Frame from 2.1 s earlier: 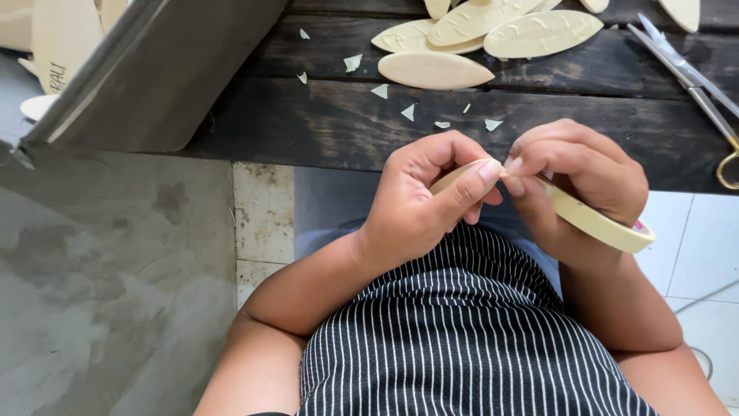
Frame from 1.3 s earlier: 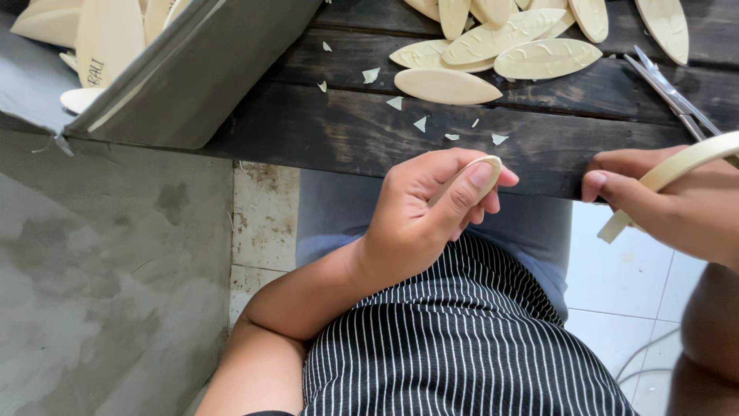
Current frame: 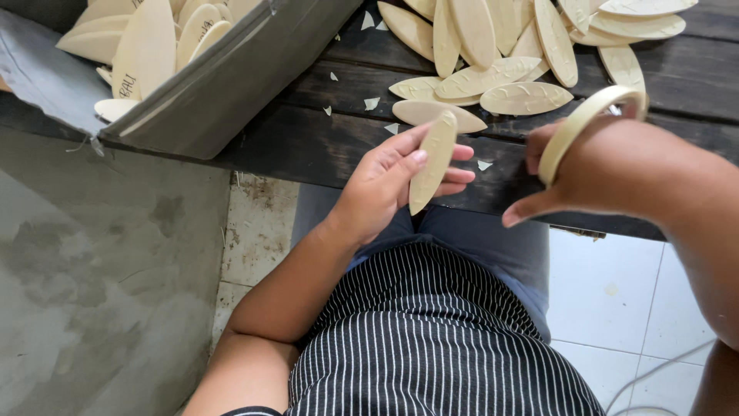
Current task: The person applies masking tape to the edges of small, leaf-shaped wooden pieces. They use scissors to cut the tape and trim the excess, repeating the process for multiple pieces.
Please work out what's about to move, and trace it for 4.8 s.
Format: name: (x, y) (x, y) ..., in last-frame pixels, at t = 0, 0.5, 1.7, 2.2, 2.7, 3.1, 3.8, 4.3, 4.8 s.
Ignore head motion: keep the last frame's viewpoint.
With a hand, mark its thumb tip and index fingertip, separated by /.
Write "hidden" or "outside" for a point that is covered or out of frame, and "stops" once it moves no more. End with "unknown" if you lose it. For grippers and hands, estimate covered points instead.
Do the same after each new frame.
roll of masking tape: (591, 133) (554, 144) (516, 135) stops
gold-handled scissors: (614, 111) (614, 111) (646, 185) (643, 206) (655, 166) (628, 141) (623, 153) (629, 162) (594, 166)
leaf-shaped wooden piece: (433, 162) (445, 134) (429, 137) (431, 154) (433, 163) (466, 192) (472, 198) (478, 202) (429, 196)
left hand: (428, 152)/(455, 124) (427, 150)/(439, 111) (415, 155)/(424, 120) (424, 164)/(423, 144) (429, 168)/(431, 152) (422, 177)/(472, 172) (400, 187)/(474, 165) (463, 216)/(474, 214) (459, 185)/(468, 188)
right hand: (497, 227)/(541, 176) (495, 179)/(504, 187) (689, 244)/(691, 200) (655, 262)/(662, 241) (548, 213)/(540, 209) (516, 195)/(516, 187) (523, 201)/(530, 194) (533, 204)/(538, 204) (507, 255)/(503, 235)

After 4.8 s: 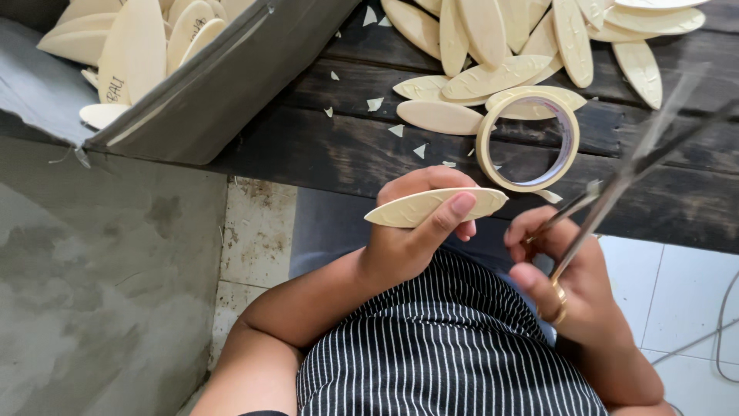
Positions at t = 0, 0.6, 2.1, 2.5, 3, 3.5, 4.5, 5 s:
gold-handled scissors: (618, 185) (505, 224) (637, 198) (628, 156) (659, 183) (662, 149) (715, 134) (708, 136)
leaf-shaped wooden piece: (435, 208) (426, 213) (451, 227) (463, 234) (462, 236) (434, 169) (414, 77) (406, 68)
leaf-shaped wooden piece: (441, 117) (441, 117) (441, 117) (441, 117) (441, 117) (441, 117) (441, 117) (414, 91)
left hand: (467, 198)/(476, 199) (458, 206)/(473, 198) (485, 234)/(493, 228) (493, 236)/(496, 239) (498, 240)/(498, 243) (474, 167)/(446, 208) (409, 114)/(397, 116) (393, 75)/(399, 66)
right hand: (517, 268)/(511, 244) (461, 292)/(521, 264) (536, 250)/(526, 237) (547, 241)/(533, 238) (533, 243)/(536, 241) (588, 200)/(596, 194) (682, 180)/(712, 174) (679, 189)/(713, 168)

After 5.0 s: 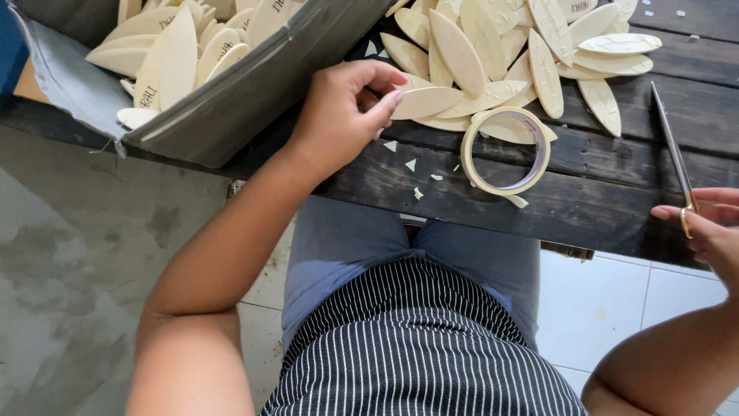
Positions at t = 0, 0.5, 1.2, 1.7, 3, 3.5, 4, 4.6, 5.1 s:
roll of masking tape: (506, 151) (506, 151) (580, 148) (555, 175) (556, 186) (572, 185) (617, 206) (612, 193) (625, 185)
gold-handled scissors: (677, 159) (670, 144) stops
leaf-shaped wooden piece: (421, 103) (380, 136) (438, 164) (450, 160) (449, 163) (449, 166) (457, 184) (473, 186) (509, 149)
left hand: (401, 94)/(406, 87) (384, 85)/(398, 71) (484, 183)/(483, 167) (494, 183)/(495, 157) (495, 184)/(496, 169) (485, 182)/(488, 184) (499, 203)/(491, 198) (471, 135)/(521, 148) (476, 146)/(494, 122)
right hand: (658, 212)/(687, 194) (670, 175)/(689, 173) (574, 184)/(585, 174) (551, 200)/(546, 189) (542, 218)/(534, 207) (533, 203)/(529, 186) (524, 198)/(536, 208) (537, 178)/(548, 177) (522, 180)/(532, 189)

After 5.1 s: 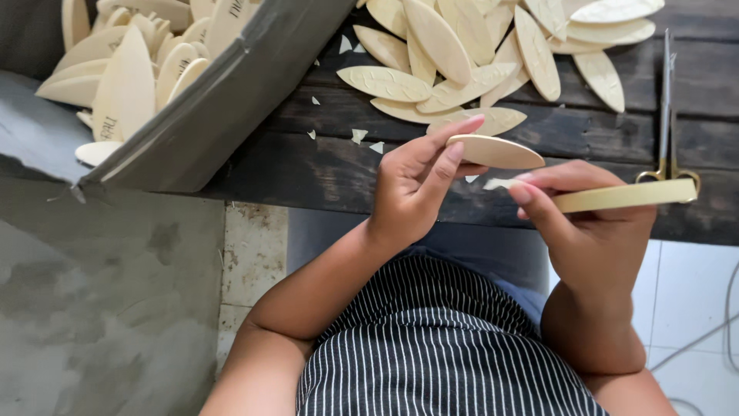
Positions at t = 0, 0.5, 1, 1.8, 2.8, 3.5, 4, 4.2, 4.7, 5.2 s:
roll of masking tape: (621, 196) (612, 168) (615, 171) (619, 173) (606, 174) (602, 173) (600, 174) (599, 176) (617, 210) (614, 213)
leaf-shaped wooden piece: (494, 151) (482, 151) (488, 156) (493, 162) (493, 167) (493, 167) (494, 167) (492, 166) (506, 161) (507, 163)
left hand: (459, 150)/(477, 121) (466, 157)/(496, 138) (469, 160)/(502, 135) (469, 163)/(507, 148) (472, 166)/(510, 150) (471, 167)/(507, 150) (473, 173)/(506, 152) (478, 172)/(504, 154) (465, 171)/(490, 151) (461, 178)/(489, 154)
right hand: (512, 181)/(523, 191) (489, 159)/(501, 156) (496, 168)/(506, 164) (496, 161)/(511, 164) (496, 156)/(517, 165) (494, 155)/(516, 162) (489, 159)/(517, 166) (486, 159)/(517, 168) (565, 167)/(554, 164) (513, 154)/(532, 169)

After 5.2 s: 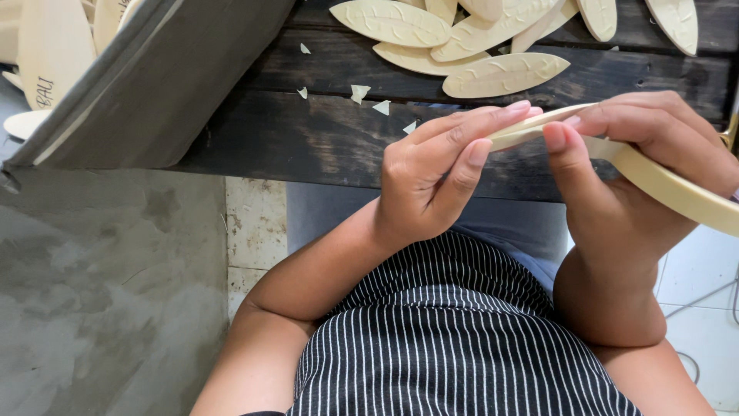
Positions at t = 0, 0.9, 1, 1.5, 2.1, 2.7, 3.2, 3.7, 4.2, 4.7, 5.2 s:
roll of masking tape: (679, 185) (673, 193) (671, 193) (669, 176) (664, 175) (668, 175) (676, 187) (700, 179) (702, 178) (694, 197) (703, 215)
leaf-shaped wooden piece: (539, 124) (531, 119) (529, 111) (549, 99) (552, 97) (529, 119) (526, 128) (548, 134) (549, 135) (543, 136) (567, 143)
left hand: (480, 146)/(517, 112) (499, 133)/(510, 115) (494, 130)/(505, 109) (493, 133)/(513, 106) (490, 134)/(516, 108) (485, 136)/(513, 116) (517, 139)/(527, 116) (481, 145)/(542, 116) (498, 152)/(546, 121) (512, 155)/(536, 125) (507, 175)/(528, 146)
right hand: (547, 111)/(571, 128) (532, 114)/(561, 133) (501, 140)/(554, 139) (538, 111)/(566, 120) (538, 104)/(564, 120) (528, 111)/(563, 89) (526, 114)/(562, 105) (552, 106)/(587, 104) (548, 108)/(589, 104) (526, 156)/(555, 118) (567, 149)/(601, 154)

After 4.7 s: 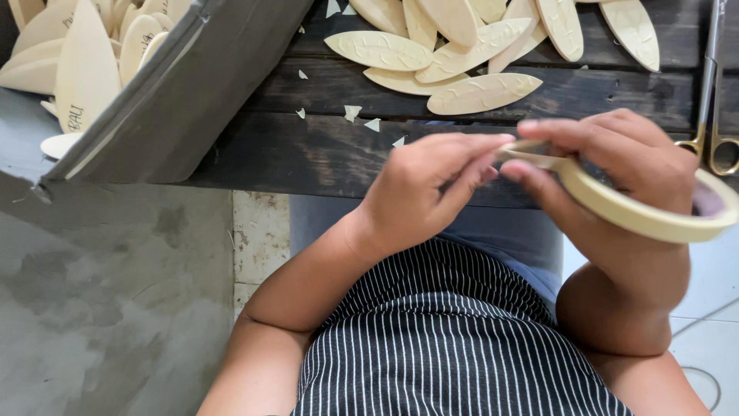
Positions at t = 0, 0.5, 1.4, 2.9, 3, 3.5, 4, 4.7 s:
roll of masking tape: (649, 199) (658, 215) (657, 221) (638, 229) (639, 227) (648, 233) (652, 239) (659, 242)
leaf-shaped wooden piece: (514, 148) (533, 153) (542, 159) (517, 190) (515, 189) (512, 184) (525, 187) (531, 193)
left hand: (488, 165)/(507, 138) (482, 183)/(497, 157) (488, 197)/(506, 172) (492, 205)/(524, 185) (493, 205)/(513, 181) (491, 202)/(508, 178) (495, 207)/(514, 180) (499, 219)/(508, 199)
right hand: (501, 166)/(524, 132) (536, 159)/(567, 163) (545, 155)/(572, 163) (497, 187)/(526, 174) (506, 199)/(541, 151) (533, 193)/(554, 187) (535, 189)/(560, 193) (548, 195)/(576, 198)

